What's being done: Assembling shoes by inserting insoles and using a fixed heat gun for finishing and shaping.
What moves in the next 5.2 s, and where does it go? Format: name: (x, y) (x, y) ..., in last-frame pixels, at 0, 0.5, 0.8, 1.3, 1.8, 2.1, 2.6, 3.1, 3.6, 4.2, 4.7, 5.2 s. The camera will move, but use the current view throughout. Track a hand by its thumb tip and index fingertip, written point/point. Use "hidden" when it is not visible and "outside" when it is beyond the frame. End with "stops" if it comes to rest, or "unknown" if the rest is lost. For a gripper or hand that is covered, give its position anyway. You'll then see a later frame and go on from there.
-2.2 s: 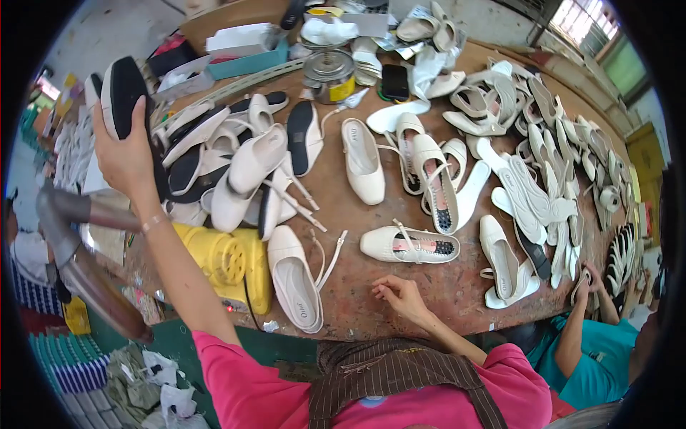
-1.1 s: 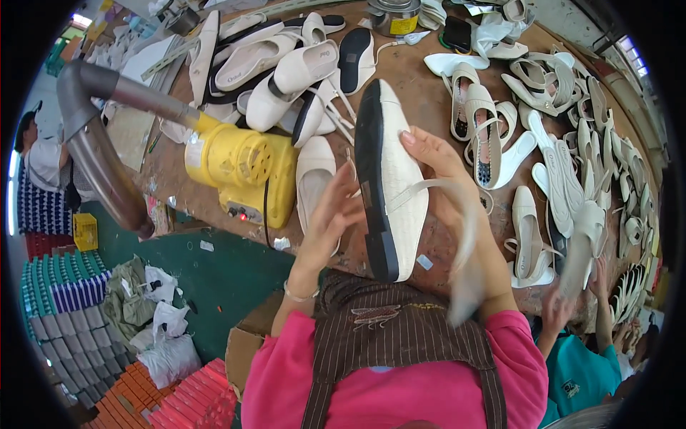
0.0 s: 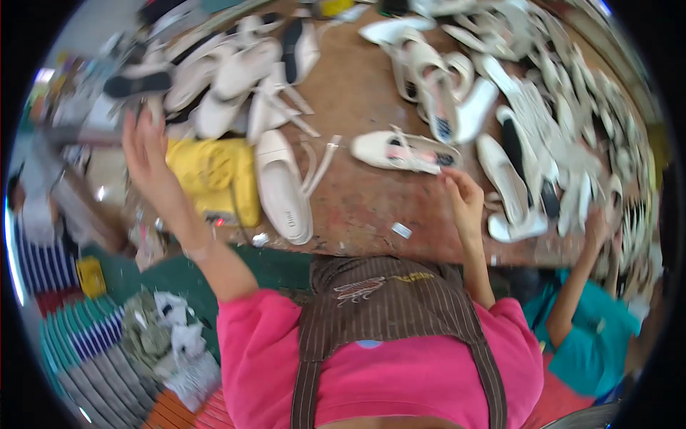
cream strapped shoe with black sole: (503, 178) (503, 178) (496, 171) (428, 210) (374, 226) (358, 214) (358, 206) (392, 229) (393, 221) (333, 192) stops
cream strapped shoe with black sole: (518, 150) (520, 149) (517, 151) (475, 183) (464, 212) (444, 230) (388, 241) (427, 237) (432, 229) (407, 226) (413, 240) (417, 256)
left hand: (149, 123)/(138, 116) (263, 209)/(253, 201) (258, 207)/(236, 201) (440, 246)/(410, 194) (368, 233)/(349, 211) (361, 227)/(340, 205) (381, 264)/(354, 223) (396, 267)/(357, 219) (395, 251)/(370, 223) (379, 229)/(370, 190) (409, 257)/(396, 216) (410, 252)/(410, 219)
right hand: (448, 180)/(442, 170) (514, 196)/(526, 188) (512, 187)/(527, 183) (456, 225)/(477, 217) (456, 247)/(470, 239) (425, 266)/(439, 272) (388, 262)/(396, 261) (390, 267)/(388, 255) (393, 260)/(396, 250) (438, 268)/(406, 225) (436, 265)/(394, 231) (417, 244)/(397, 243)

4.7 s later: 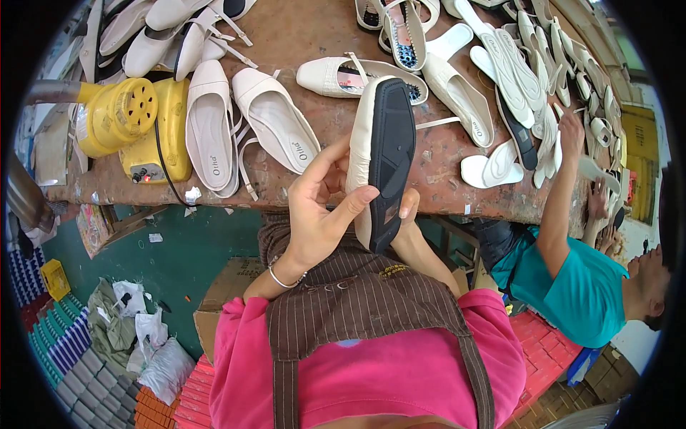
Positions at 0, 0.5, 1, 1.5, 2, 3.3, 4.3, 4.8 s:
cream strapped shoe with black sole: (382, 161) (388, 183) (378, 175) (371, 179) (366, 178) (347, 163) (362, 168) (318, 168)
left hand: (376, 191)/(356, 140) (376, 184)/(374, 145) (375, 176)/(352, 148) (372, 178)/(349, 134) (363, 173)/(349, 132) (320, 140)/(329, 134) (364, 164)/(336, 118) (255, 130)/(316, 102)
right hand: (407, 211)/(353, 169) (383, 183)/(357, 182) (337, 190)/(328, 197) (341, 171)/(324, 180) (333, 173)/(320, 184) (366, 185)/(350, 177) (359, 186)/(343, 178) (385, 213)/(377, 212)

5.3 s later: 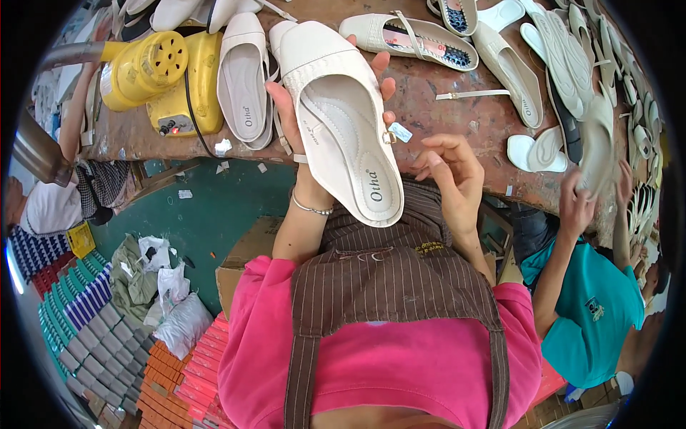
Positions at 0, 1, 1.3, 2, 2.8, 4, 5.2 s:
cream strapped shoe with black sole: (339, 123) (348, 117) (358, 121) (416, 104) (421, 151) (419, 108) (526, 75)
left hand: (260, 86)/(353, 42) (259, 96)/(361, 41) (278, 83)/(363, 48) (389, 140)/(395, 119) (365, 124)/(368, 115) (378, 160)/(384, 151) (314, 97)/(299, 85)
right hand: (430, 155)/(425, 142) (403, 163)/(397, 144) (411, 148)/(407, 151) (417, 155)/(429, 142) (418, 197)/(408, 155) (440, 156)/(430, 138) (523, 57)/(520, 50)

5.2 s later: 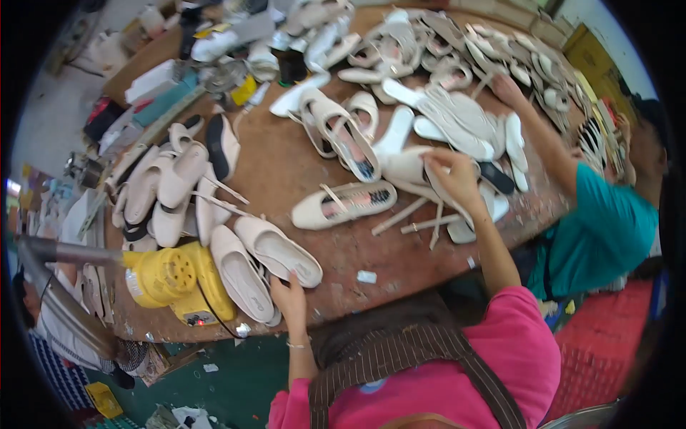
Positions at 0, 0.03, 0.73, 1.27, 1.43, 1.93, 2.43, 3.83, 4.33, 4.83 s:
cream strapped shoe with black sole: (278, 251) (279, 249) (321, 270) (320, 283) (322, 279) (327, 278) (319, 276) (283, 332) (284, 331) (266, 350)
cream strapped shoe with black sole: (431, 176) (431, 173) (450, 176) (435, 155) (424, 141) (419, 157) (436, 151) (307, 254) (320, 260) (290, 260)
cream strapped shoe with black sole: (427, 185) (427, 185) (427, 185) (427, 185) (427, 185) (422, 186) (413, 195) (293, 304) (293, 299) (274, 309)
cream strapped shoe with black sole: (399, 164) (399, 164) (399, 164) (399, 164) (411, 150) (416, 176) (411, 188) (305, 285) (306, 281) (283, 277)
left hand: (297, 272)/(282, 266) (295, 271)/(284, 266) (333, 302)/(319, 269) (325, 301)/(321, 282) (326, 299)/(324, 280) (319, 294)/(326, 278) (302, 291)/(321, 265) (287, 348)/(288, 303) (277, 341)/(281, 300) (273, 369)/(261, 322)
right hand: (422, 165)/(418, 159) (434, 163)/(431, 158) (474, 163)/(467, 155) (456, 148)/(454, 139) (452, 147)/(451, 143) (447, 170)/(455, 151) (439, 216)/(443, 184) (348, 290)/(337, 290) (364, 305)/(356, 304) (321, 338)/(322, 322)

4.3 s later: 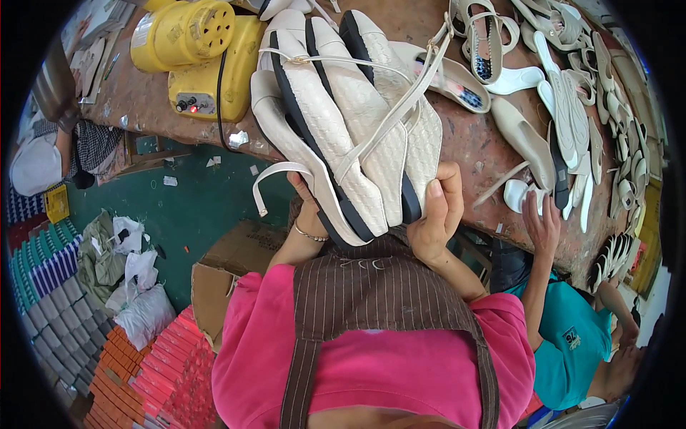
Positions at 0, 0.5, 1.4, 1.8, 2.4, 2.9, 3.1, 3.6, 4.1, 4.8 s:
cream strapped shoe with black sole: (300, 163) (270, 172) (206, 215) (162, 212) (132, 185) (141, 217) (144, 223) (136, 196) (127, 171) (118, 164)
cream strapped shoe with black sole: (403, 107) (361, 87) (227, 117) (155, 132) (125, 115) (126, 137) (127, 144) (125, 124) (136, 100) hidden
cream strapped shoe with black sole: (330, 133) (292, 135) (216, 180) (164, 181) (132, 157) (138, 189) (140, 199) (133, 169) (128, 135) (114, 135)
cream strapped shoe with black sole: (367, 120) (328, 104) (228, 148) (164, 154) (134, 134) (137, 163) (138, 173) (135, 144) (115, 121) hidden
left hand: (277, 173)/(307, 129) (252, 206)/(271, 141) (203, 241)/(205, 185) (165, 232)/(155, 196) (133, 206)/(125, 179) (144, 242)/(125, 206) (148, 252)/(125, 210) (138, 222)/(126, 190) (124, 199)/(119, 170) (102, 193)/(105, 159)
right hand: (433, 188)/(420, 180) (355, 194)/(378, 174) (256, 199)/(241, 166) (368, 118)/(361, 104) (393, 97)/(387, 88) (393, 92)/(389, 84) (395, 92)/(390, 85) (401, 89)/(394, 82) (405, 89)/(400, 83) (408, 90)/(402, 83)

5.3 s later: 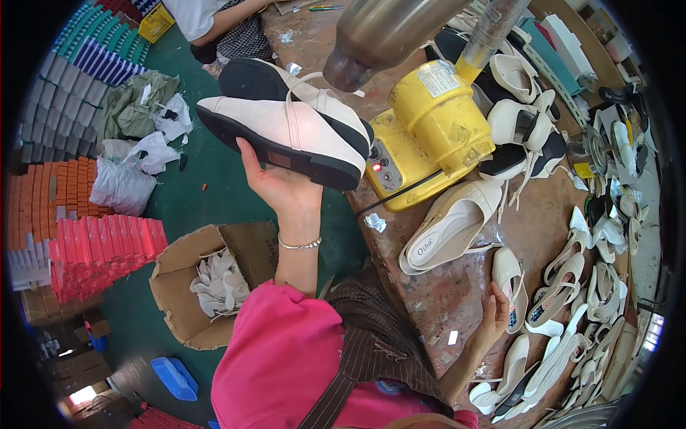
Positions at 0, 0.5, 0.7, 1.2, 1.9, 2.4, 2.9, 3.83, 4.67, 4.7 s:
cream strapped shoe with black sole: (281, 139) (291, 174) (272, 222) (464, 183) (512, 19) hidden hidden hidden hidden hidden
cream strapped shoe with black sole: hidden hidden (362, 192) (518, 237) hidden hidden hidden hidden hidden hidden
cream strapped shoe with black sole: (296, 94) (308, 125) (308, 210) (495, 206) hidden hidden hidden hidden hidden hidden
cream strapped shoe with black sole: hidden hidden (338, 199) (510, 224) hidden hidden hidden hidden hidden hidden
nested pair of cream strapped shoes: hidden (521, 368) (521, 368) (521, 368) (508, 361) (503, 341) (362, 257) (316, 179) (293, 120) (289, 124)
left hand: (237, 140)/(262, 111) (247, 173)/(278, 142) (271, 184)/(296, 149) (465, 102)/(472, 93) (516, 42)/outside (482, 325)/(490, 295) (291, 244)/(331, 219) (249, 170)/(277, 148) (225, 113)/(240, 91) (220, 119)/(237, 96)
right hand: (494, 296)/(495, 286) (493, 303)/(494, 293) (493, 304)/(494, 293) (489, 332)/(492, 323) (514, 374)/(521, 370) (497, 363)/(498, 352) (412, 311)/(393, 293) (426, 272)/(422, 254) (462, 283)/(460, 273) (462, 283)/(460, 273)

